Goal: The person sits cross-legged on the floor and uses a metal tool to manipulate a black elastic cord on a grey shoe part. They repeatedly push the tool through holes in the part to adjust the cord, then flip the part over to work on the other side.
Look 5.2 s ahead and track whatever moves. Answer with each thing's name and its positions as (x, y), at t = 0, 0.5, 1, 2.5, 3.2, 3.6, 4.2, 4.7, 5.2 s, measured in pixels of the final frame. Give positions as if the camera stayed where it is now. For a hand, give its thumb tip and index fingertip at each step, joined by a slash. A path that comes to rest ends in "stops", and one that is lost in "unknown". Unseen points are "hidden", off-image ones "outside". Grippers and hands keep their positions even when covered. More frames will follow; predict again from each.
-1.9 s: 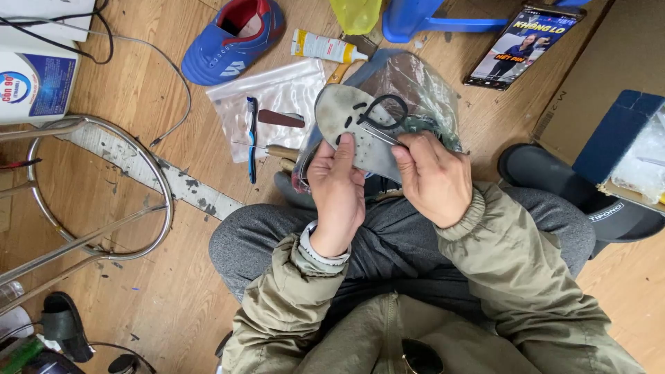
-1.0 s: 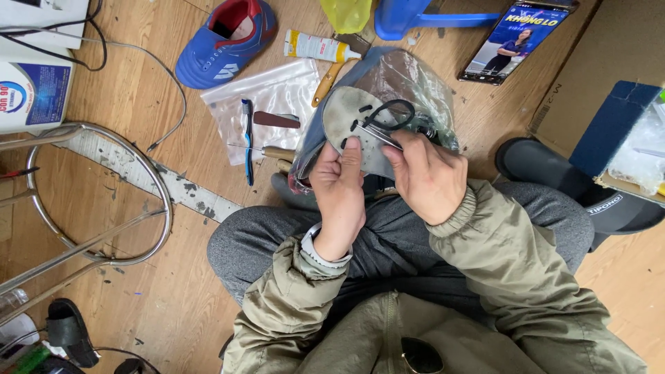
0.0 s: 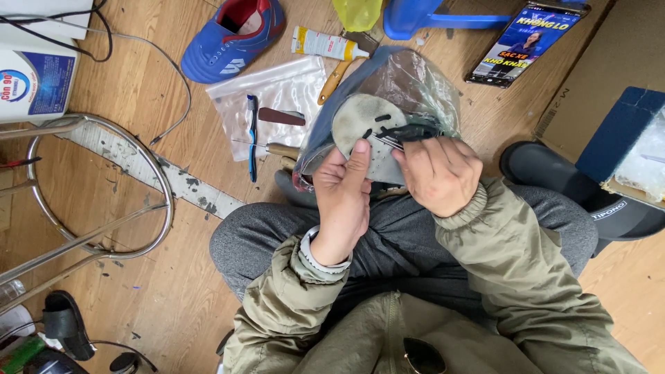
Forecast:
left hand: (358, 150)/(362, 138) (366, 143)/(374, 139) (364, 143)/(372, 134) (359, 147)/(365, 137) (360, 144)/(367, 135) (363, 141)/(367, 131) (357, 143)/(363, 133) (358, 145)/(362, 135) (341, 147)/(344, 134)
right hand: (395, 150)/(406, 141) (414, 144)/(399, 153) (397, 154)/(404, 138) (397, 151)/(398, 135) (399, 151)/(396, 134) (400, 153)/(403, 138) (396, 152)/(400, 137) (406, 146)/(396, 152) (398, 152)/(395, 138)

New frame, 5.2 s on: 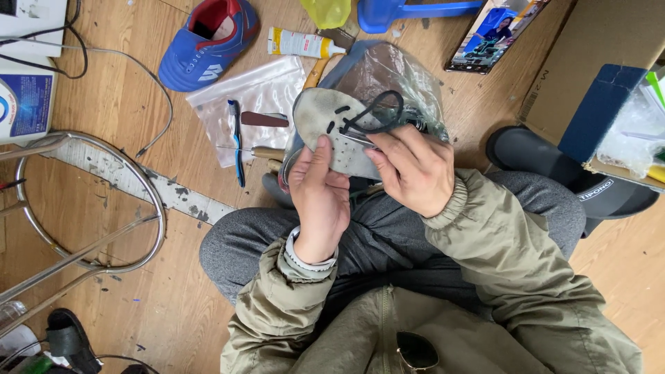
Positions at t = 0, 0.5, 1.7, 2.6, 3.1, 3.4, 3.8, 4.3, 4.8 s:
left hand: (318, 147)/(321, 133) (320, 149)/(325, 135) (326, 145)/(330, 129) (326, 148)/(334, 133) (324, 146)/(332, 133) (323, 146)/(334, 133) (326, 147)/(337, 138) (329, 145)/(339, 131) (323, 147)/(334, 133)
right hand: (371, 149)/(367, 135) (371, 142)/(370, 131) (376, 146)/(369, 142) (375, 147)/(362, 133) (370, 151)/(361, 130) (377, 152)/(368, 145) (379, 155)/(360, 165) (374, 151)/(361, 152) (370, 151)/(363, 128)

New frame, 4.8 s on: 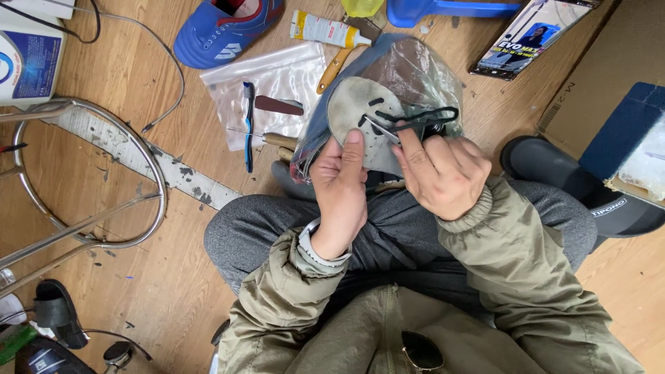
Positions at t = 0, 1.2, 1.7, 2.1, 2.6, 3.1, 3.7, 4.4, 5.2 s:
grey shoe part with black elastic cord: (368, 126) (381, 149) (399, 228) (397, 238) (398, 236) (397, 230) (400, 224) (409, 232) (408, 229)
metal tweezers: (383, 129) (413, 176) (417, 257) (415, 260) (420, 264) (420, 251) (423, 246) stops
left hand: (351, 137)/(362, 124) (355, 161)/(362, 146) (375, 239)/(385, 222) (382, 252)/(391, 237) (382, 248)/(391, 234) (384, 238)/(395, 225) (384, 235)/(399, 224) (397, 242)/(410, 238) (391, 238)/(404, 231)
right hand: (401, 145)/(397, 121) (427, 190)/(413, 170) (424, 268)/(426, 248) (421, 272)/(427, 262) (426, 275)/(428, 263) (434, 261)/(422, 256) (429, 257)/(426, 244) (433, 256)/(430, 249) (434, 261)/(436, 248)

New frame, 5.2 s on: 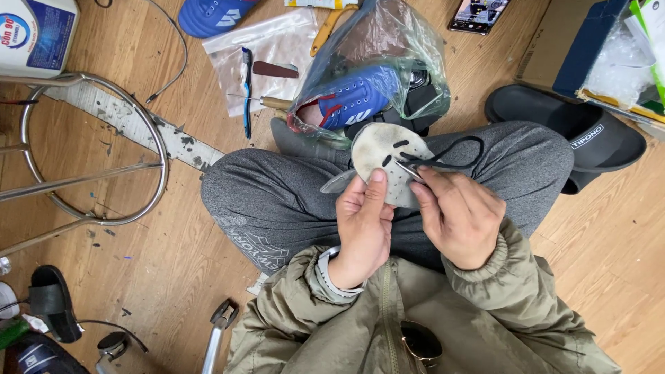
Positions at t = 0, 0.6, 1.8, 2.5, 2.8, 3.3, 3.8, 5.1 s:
right hand: (417, 181)/(418, 169) (422, 181)/(421, 169) (424, 185)/(416, 179) (424, 184)/(422, 172) (426, 184)/(417, 178) stops

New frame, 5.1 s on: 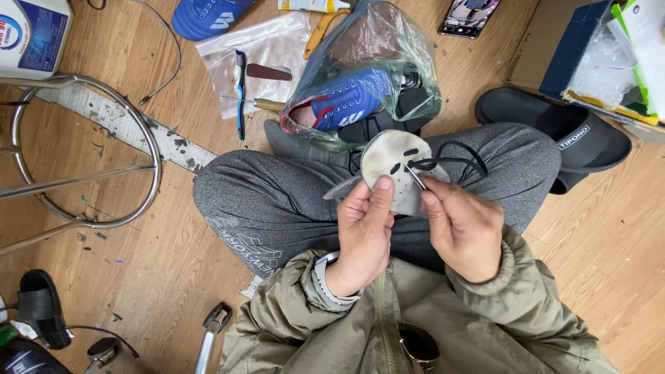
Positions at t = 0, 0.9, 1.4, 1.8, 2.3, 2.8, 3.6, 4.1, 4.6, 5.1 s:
grey shoe part with black elastic cord: (398, 172) (402, 172) (403, 176) (398, 173) (399, 172) (401, 172) (405, 193) (401, 215) (398, 213) (396, 211)
metal tweezers: (418, 180) (419, 177) (419, 181) (419, 180) (419, 179) (418, 177) (429, 202) (423, 221) (421, 227) (420, 220)
left hand: (383, 182)/(398, 178) (387, 178)/(405, 179) (388, 181)/(406, 185) (385, 176)/(402, 174) (384, 176)/(401, 174) (388, 176)/(404, 181) (389, 200)/(405, 196) (387, 218)/(400, 205) unknown
right hand: (428, 190)/(418, 179) (427, 187)/(429, 175) (426, 189)/(427, 177) (422, 188)/(424, 177) (425, 187)/(426, 178) (426, 184)/(428, 177) (432, 212)/(431, 202) (436, 233)/(428, 226) (434, 234)/(429, 218) (435, 230)/(422, 224)

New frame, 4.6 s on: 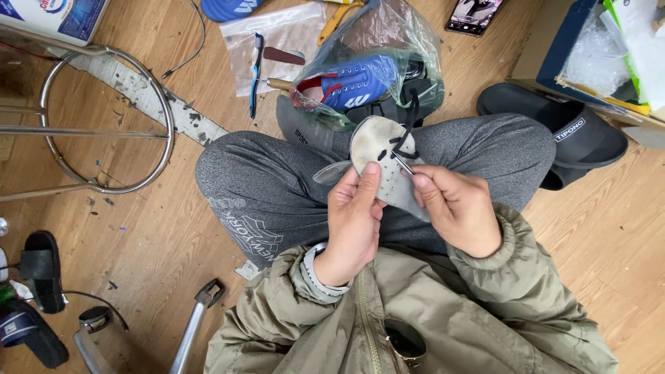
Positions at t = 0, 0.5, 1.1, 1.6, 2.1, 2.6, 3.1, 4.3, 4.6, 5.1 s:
grey shoe part with black elastic cord: (387, 163) (385, 162) (389, 142) (388, 130) (385, 131) (385, 130) stops
metal tweezers: (405, 166) (405, 162) (409, 141) (404, 127) stops
right hand: (417, 173)/(412, 157) (419, 170)/(407, 167) (420, 150)/(411, 147) (416, 136)/(406, 137) (410, 128)/(401, 142) (412, 132)/(401, 134) (413, 128)/(400, 141) (410, 134)/(406, 121) (413, 130)/(401, 130) (418, 131)/(404, 133)

